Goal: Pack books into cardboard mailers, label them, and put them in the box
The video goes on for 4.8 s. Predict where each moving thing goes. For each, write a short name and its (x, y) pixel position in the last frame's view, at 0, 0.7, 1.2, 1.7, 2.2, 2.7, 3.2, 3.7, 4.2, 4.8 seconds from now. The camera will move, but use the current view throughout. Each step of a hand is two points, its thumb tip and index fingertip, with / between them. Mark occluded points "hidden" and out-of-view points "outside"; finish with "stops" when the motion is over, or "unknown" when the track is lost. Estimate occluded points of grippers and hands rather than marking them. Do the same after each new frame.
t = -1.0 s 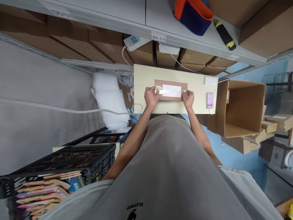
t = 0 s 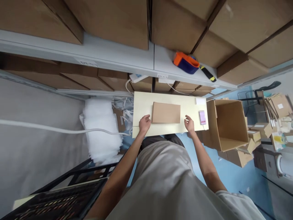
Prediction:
brown cardboard mailer with white label: (166, 113) (166, 113) (166, 113) (166, 113) (166, 113) (166, 113) (166, 113) (166, 113) (162, 111) (169, 106)
orange and blue tape dispenser: (186, 62) (184, 59) (188, 119) (193, 123) (198, 126) (194, 126) (189, 117) (187, 117) (187, 118) (183, 122)
left hand: (149, 120)/(152, 116) (174, 104)/(174, 100) (190, 128)/(186, 127) (193, 131)/(189, 128) (196, 129)/(193, 127) (192, 132)/(189, 132) (168, 124)/(167, 125) (166, 120)/(166, 120) (172, 116)/(164, 115) (173, 115)/(165, 111)
right hand: (184, 119)/(184, 116) (185, 68)/(186, 64) (192, 127)/(188, 122) (195, 130)/(189, 126) (197, 131)/(194, 126) (195, 129)/(193, 125) (190, 122)/(190, 118) (188, 122)/(189, 119) (187, 122)/(188, 119) (184, 127)/(184, 124)

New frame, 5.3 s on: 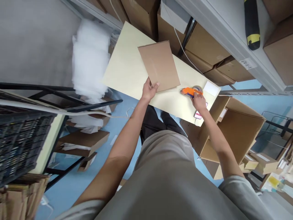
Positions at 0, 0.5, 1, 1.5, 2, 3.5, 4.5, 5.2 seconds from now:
brown cardboard mailer with white label: (159, 66) (159, 71) (152, 75) (155, 74) (157, 75) (150, 71) (153, 80) (150, 77)
orange and blue tape dispenser: (191, 92) (171, 93) (159, 99) (191, 96) (188, 84) (179, 97) (186, 93) (184, 76)
left hand: (161, 81)/(157, 75) (147, 76)/(144, 64) (149, 73)/(143, 60) (151, 74)/(144, 60) (153, 72)/(150, 58) (171, 91)/(174, 81) (169, 102)/(172, 95) (170, 97)/(172, 90)
right hand: (191, 98)/(193, 95) (174, 96)/(172, 95) (161, 105)/(160, 100) (191, 101)/(192, 100) (189, 90)/(188, 86) (177, 104)/(180, 97) (183, 98)/(188, 93) (179, 79)/(188, 77)

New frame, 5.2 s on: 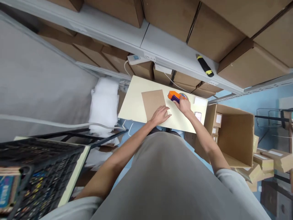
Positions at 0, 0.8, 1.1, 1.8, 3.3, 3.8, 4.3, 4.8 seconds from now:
brown cardboard mailer with white label: (154, 104) (149, 101) (149, 101) (149, 101) (155, 106) (155, 106) (160, 105) (164, 107)
orange and blue tape dispenser: (177, 97) (168, 69) (161, 59) (178, 50) stops
left hand: (170, 113)/(171, 109) (158, 88)/(167, 90) (154, 80)/(150, 65) (153, 77)/(153, 68) (163, 124)/(164, 113) (161, 95)/(161, 92) (156, 89)/(155, 93) (155, 104)/(152, 105)
right hand: (174, 100)/(180, 97) (168, 70)/(165, 78) (156, 66)/(162, 73) (177, 49)/(184, 50) (168, 111)/(164, 111) unknown

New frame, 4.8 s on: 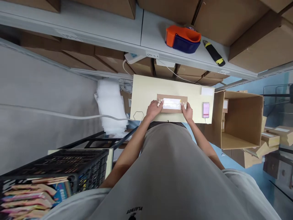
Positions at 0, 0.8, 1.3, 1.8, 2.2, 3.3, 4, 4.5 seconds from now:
brown cardboard mailer with white label: (172, 104) (171, 104) (173, 99) (173, 100) (173, 98) (168, 98) stops
left hand: (163, 102)/(159, 103) (158, 101)/(157, 100) (159, 110)/(160, 104) (164, 105)/(161, 99) (163, 104)/(161, 97) (194, 92)/(191, 86) (197, 94)/(197, 93) unknown
right hand: (182, 103)/(184, 102) (186, 103)/(182, 102) (185, 109)/(184, 106) unknown

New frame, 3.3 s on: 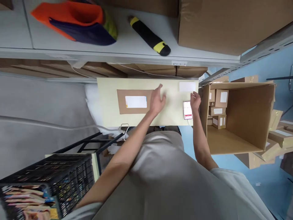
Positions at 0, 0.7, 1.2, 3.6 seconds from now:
white adhesive label: (187, 86) (186, 87) (186, 86) (173, 86)
left hand: (164, 93)/(161, 84) (178, 91)/(179, 90) unknown
right hand: (191, 93)/(192, 92) (193, 91)/(192, 90) (194, 88)/(193, 90) (179, 81)/(182, 87)

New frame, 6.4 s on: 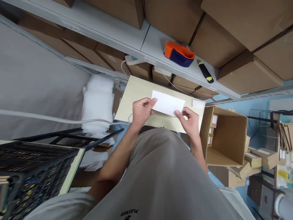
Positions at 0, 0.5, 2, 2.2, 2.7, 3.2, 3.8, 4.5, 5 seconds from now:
white adhesive label: (168, 103) (159, 98) (178, 103) (179, 104) (176, 103) (171, 100) (157, 99) (81, 114) (116, 97)
white label backing paper: hidden hidden hidden hidden hidden hidden (171, 101) (110, 85) hidden
left hand: (157, 97)/(153, 108) (158, 108)/(162, 100) (180, 114)/(181, 110) (181, 114)/(182, 111) (178, 114)/(180, 111) (173, 111)/(175, 109) (149, 98)/(148, 100) (76, 117)/(82, 122) (109, 107)/(112, 107)
right hand: (175, 110)/(174, 113) (159, 104)/(161, 106) (181, 112)/(178, 114) (182, 114)/(179, 114) (178, 114)/(177, 114) (172, 109)/(170, 111) (178, 104)/(179, 107) (106, 81)/(112, 87) (119, 86)/(127, 93)

